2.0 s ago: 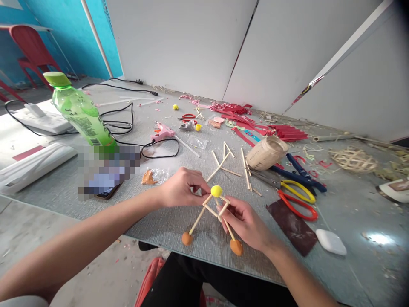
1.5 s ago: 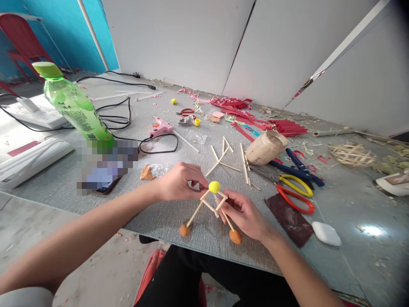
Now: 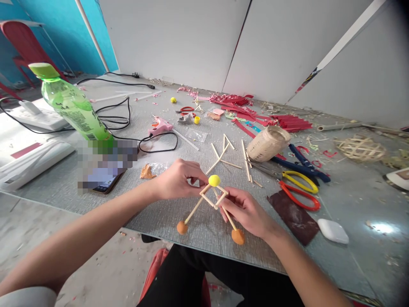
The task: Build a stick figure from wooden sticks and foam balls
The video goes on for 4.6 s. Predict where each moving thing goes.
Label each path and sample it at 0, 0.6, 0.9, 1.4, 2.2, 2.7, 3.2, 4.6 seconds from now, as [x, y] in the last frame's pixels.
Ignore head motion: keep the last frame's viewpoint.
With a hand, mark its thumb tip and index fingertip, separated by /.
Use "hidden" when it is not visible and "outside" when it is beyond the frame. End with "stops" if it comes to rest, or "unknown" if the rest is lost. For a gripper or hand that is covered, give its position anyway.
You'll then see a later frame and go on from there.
wooden stick figure with yellow ball head: [205, 195] [206, 195] [206, 193] [207, 189] [207, 188] [206, 185] [207, 184] [207, 195]
wooden stick with orange ball: [231, 221] [230, 221] [233, 220] [238, 216] [236, 217] [234, 217] [232, 217] [240, 199]
right hand: [218, 199]/[222, 210] [217, 198]/[222, 210] [217, 198]/[221, 209] [217, 196]/[223, 210] [216, 196]/[224, 211] [215, 197]/[222, 211] [214, 198]/[223, 211] [229, 179]/[233, 193]

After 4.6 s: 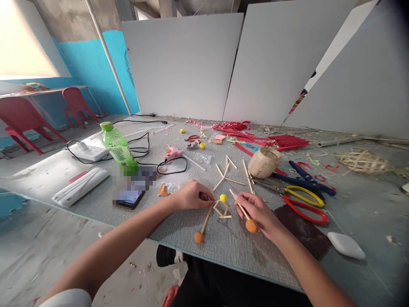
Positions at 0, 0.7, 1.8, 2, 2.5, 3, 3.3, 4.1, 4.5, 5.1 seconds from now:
pink hot glue gun: [173, 153] [174, 151] [211, 160] [212, 161] [212, 165] stops
left hand: [214, 204]/[214, 204] [177, 162]/[173, 156] [213, 168]/[203, 169] [214, 169]/[202, 171] [205, 175]/[198, 175] [203, 176]/[195, 175] stops

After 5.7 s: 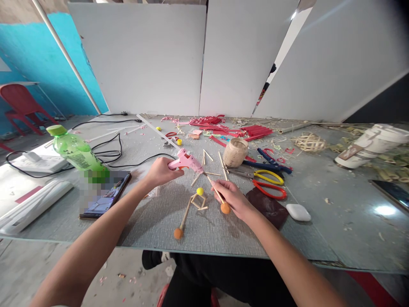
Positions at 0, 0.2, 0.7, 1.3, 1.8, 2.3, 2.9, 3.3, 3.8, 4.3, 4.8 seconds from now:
wooden stick figure with yellow ball head: [193, 202] [193, 202] [193, 202] [193, 202] [193, 202] [188, 175] [191, 184] [194, 186] stops
wooden stick with orange ball: [218, 194] [218, 195] [219, 194] [225, 185] [232, 180] [224, 191] [220, 200] [221, 204] stops
pink hot glue gun: [186, 160] [186, 161] [178, 150] [171, 169] [166, 170] stops
left hand: [179, 173]/[169, 172] [179, 173]/[169, 173] [177, 160]/[168, 165] [154, 169]/[156, 166] [190, 198]/[192, 193] [193, 175]/[190, 182] [194, 182]/[195, 188] [198, 184]/[195, 192] stops
right hand: [210, 181]/[214, 193] [210, 181]/[214, 193] [212, 180]/[213, 192] [222, 171]/[221, 182] [231, 166]/[229, 178] [217, 175]/[219, 188] [205, 187]/[215, 201] [203, 191]/[212, 203] stops

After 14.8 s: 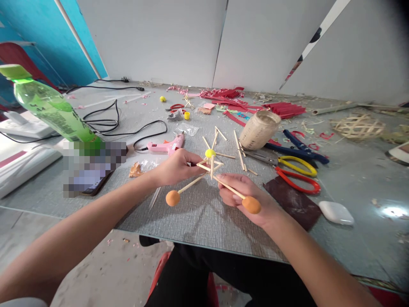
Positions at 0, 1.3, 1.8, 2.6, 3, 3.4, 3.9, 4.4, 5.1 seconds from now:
right hand: [216, 174]/[222, 191] [216, 174]/[223, 192] [216, 174]/[222, 191] [217, 174]/[223, 191] [216, 174]/[223, 191] [217, 174]/[222, 191] [215, 173]/[225, 190] [216, 173]/[224, 190] [236, 155]/[235, 168]

